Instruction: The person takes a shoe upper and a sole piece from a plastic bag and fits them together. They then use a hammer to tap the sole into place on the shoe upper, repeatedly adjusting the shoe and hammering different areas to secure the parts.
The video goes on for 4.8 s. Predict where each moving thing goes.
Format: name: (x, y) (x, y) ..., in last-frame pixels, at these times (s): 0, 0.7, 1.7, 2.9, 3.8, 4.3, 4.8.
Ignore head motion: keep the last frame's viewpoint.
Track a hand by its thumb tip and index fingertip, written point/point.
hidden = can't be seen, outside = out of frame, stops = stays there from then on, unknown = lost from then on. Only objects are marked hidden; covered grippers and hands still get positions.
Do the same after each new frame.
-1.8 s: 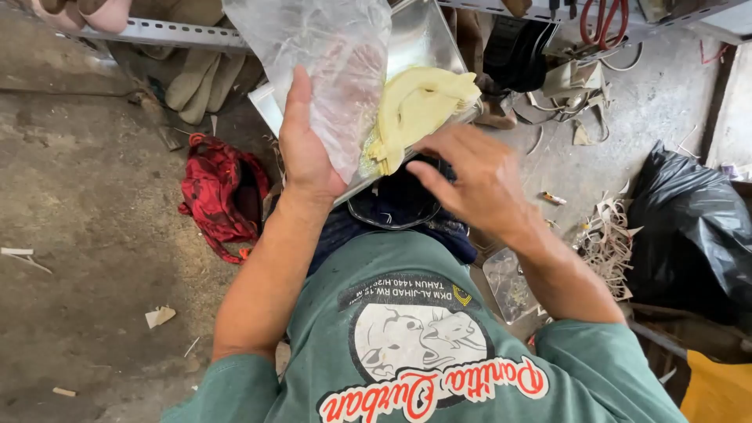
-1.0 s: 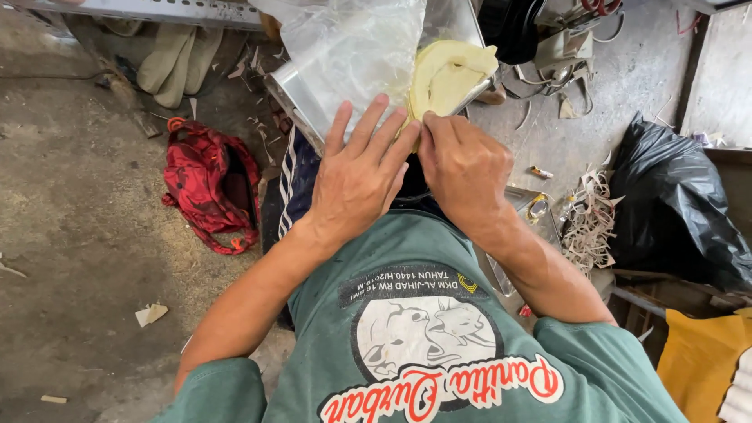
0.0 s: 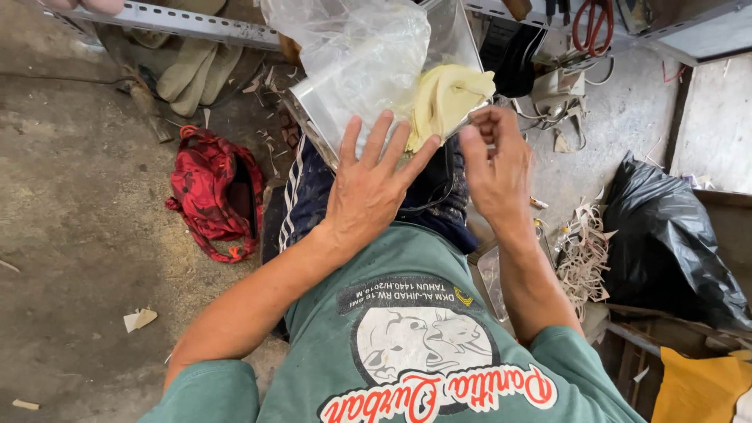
square metal tin: (390, 80) (407, 80) (438, 72) (181, 65) (225, 7) stops
clear plastic bag: (358, 59) (347, 35) outside (209, 35) outside stops
stack of pale yellow curved strips: (447, 100) (445, 94) (469, 84) (198, 51) hidden hidden hidden
pale yellow U-shaped strip: hidden (638, 133) (533, 150) hidden (514, 149) stops
black leather shoe upper: (428, 182) (428, 182) (428, 182) (404, 139) (404, 135) (456, 179) (436, 172)
left hand: (402, 168)/(435, 138) (400, 167)/(425, 132) (448, 90)/(446, 55) (158, 91)/(122, 124) (341, 58)/(357, 56) (416, 140)/(422, 146) (403, 129)/(410, 134)
right hand: (468, 123)/(470, 117) (625, 140)/(646, 131) (514, 162)/(520, 140) (429, 170)/(447, 150) (444, 163)/(445, 136) (461, 154)/(453, 132) (449, 164)/(447, 140)

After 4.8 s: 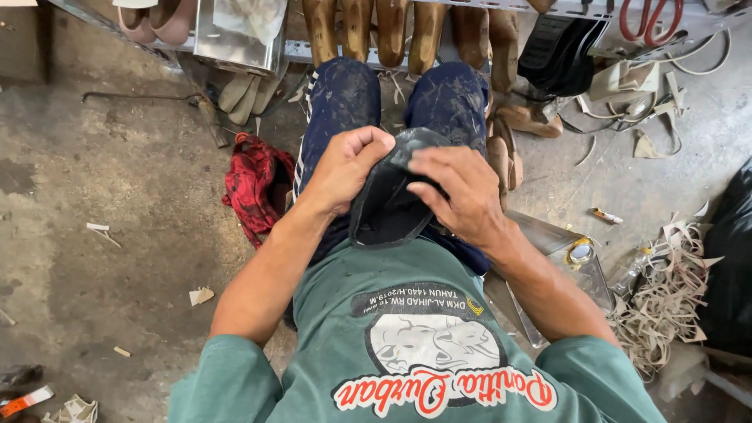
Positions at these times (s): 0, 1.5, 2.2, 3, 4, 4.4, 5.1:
black leather shoe upper: (397, 190) (403, 109) (390, 140) (383, 136) (407, 138) (393, 174) (446, 140)
left hand: (389, 143)/(396, 148) (387, 160)/(383, 160) (381, 162)/(383, 191) (373, 183)/(363, 197) (399, 195)/(390, 203) (365, 172)/(352, 189) (407, 99)/(419, 111)
right hand: (411, 182)/(409, 158) (394, 156)/(404, 179) (402, 176)/(420, 195) (369, 180)/(371, 177) (394, 185)/(412, 190) (437, 164)/(452, 127) (455, 103)/(475, 81)

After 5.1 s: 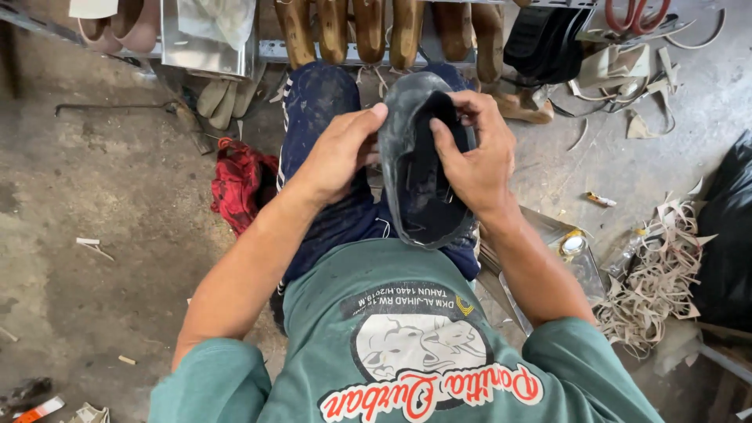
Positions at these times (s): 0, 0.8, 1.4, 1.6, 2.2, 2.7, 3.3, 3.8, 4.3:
pale yellow U-shaped strip: (454, 194) (454, 194) (454, 194) (454, 194) (536, 171) (433, 107) (437, 105) (439, 106) (385, 93)
black leather shoe upper: (425, 159) (385, 179) (363, 172) (335, 166) (428, 184) (431, 181) (431, 176) (433, 171) (441, 136)
left hand: (385, 112)/(399, 121) (378, 116)/(375, 132) (340, 141)/(339, 142) (309, 135)/(309, 127) (418, 145)/(427, 133) (420, 145)/(427, 137) (422, 145)/(425, 135) (426, 124)/(396, 134) (380, 122)/(372, 112)
right hand: (434, 117)/(452, 95) (403, 155)/(407, 156) (480, 141)/(488, 113) (481, 174)/(479, 148) (594, 207)/(605, 198) (450, 118)/(449, 118) (456, 120)/(457, 126) (456, 118)/(457, 124) (550, 97)/(574, 92)

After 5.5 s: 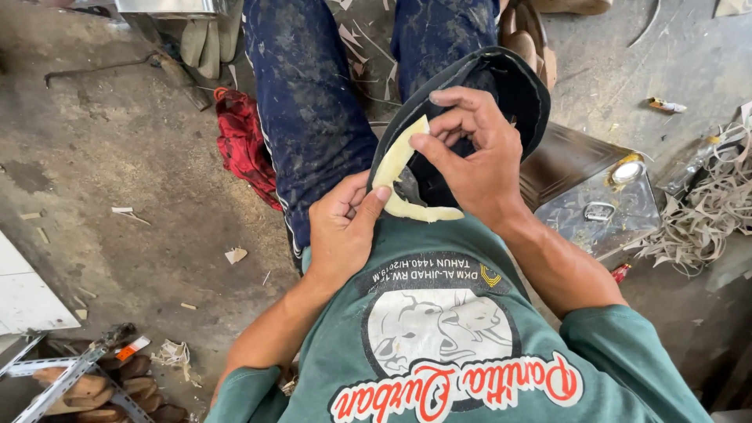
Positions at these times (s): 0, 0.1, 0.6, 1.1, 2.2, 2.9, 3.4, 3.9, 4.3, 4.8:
pale yellow U-shaped strip: (387, 174) (388, 172) (390, 175) (388, 183) (397, 187) (381, 156) (361, 88) (371, 100) (354, 106) (345, 86)
black leather shoe upper: (464, 129) (465, 128) (462, 124) (454, 130) (463, 135) (424, 169) (423, 116) (442, 122) (429, 124) (421, 107)
left hand: (381, 190)/(383, 172) (384, 189)/(386, 173) (391, 180)/(394, 176) (387, 185)/(391, 181) (400, 180)/(404, 170) (404, 151)/(409, 122) (355, 119)/(332, 159) (365, 146)/(381, 142) (343, 138)/(358, 145) (367, 152)/(374, 165)
right hand: (413, 134)/(439, 97) (408, 132)/(434, 101) (426, 174)/(443, 142) (431, 192)/(457, 149) (412, 173)/(419, 156) (424, 160)/(413, 85) (426, 61)/outside (375, 168)/(394, 147) (413, 153)/(413, 159) (406, 132)/(403, 120)

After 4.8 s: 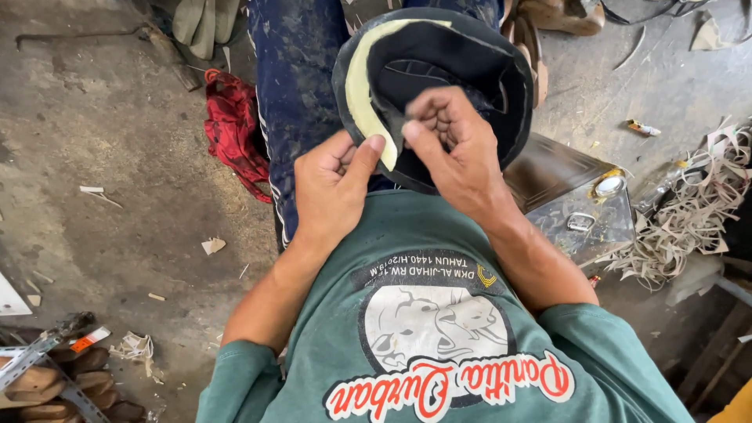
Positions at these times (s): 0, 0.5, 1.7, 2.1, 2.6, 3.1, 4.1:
pale yellow U-shaped strip: (357, 71) (370, 72) (471, 7) outside (450, 6) (444, 10) (465, 92)
black leather shoe upper: (432, 99) (443, 98) (455, 103) (462, 92) (456, 91) (457, 92) (452, 156)
left hand: (373, 140)/(379, 154) (380, 135)/(381, 154) (399, 77)/(408, 81) (429, 79)/(430, 51) (424, 64)/(426, 54) (419, 48)/(393, 81) (452, 122)/(445, 119)
right hand: (415, 123)/(413, 110) (406, 149)/(418, 155) (476, 95)/(520, 7) (478, 24)/outside (450, 45)/outside (442, 11)/(470, 8) (459, 107)/(474, 99)

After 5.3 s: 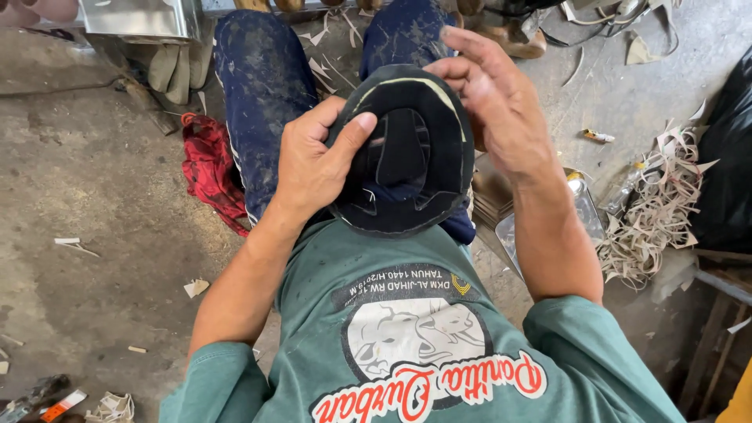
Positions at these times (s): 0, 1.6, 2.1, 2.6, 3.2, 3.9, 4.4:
pale yellow U-shaped strip: (405, 81) hidden outside outside hidden hidden hidden
black leather shoe upper: (402, 150) (485, 60) (666, 22) outside outside (310, 66) (312, 65)
wooden shoe last: hidden hidden hidden outside (322, 61) (361, 63) (364, 60)
right hand: (468, 72)/(446, 37) (557, 121)/(490, 71) (681, 114)/(617, 86) (639, 95)/(567, 45) (683, 60)/outside (384, 108)/(389, 30) (404, 94)/(409, 24)

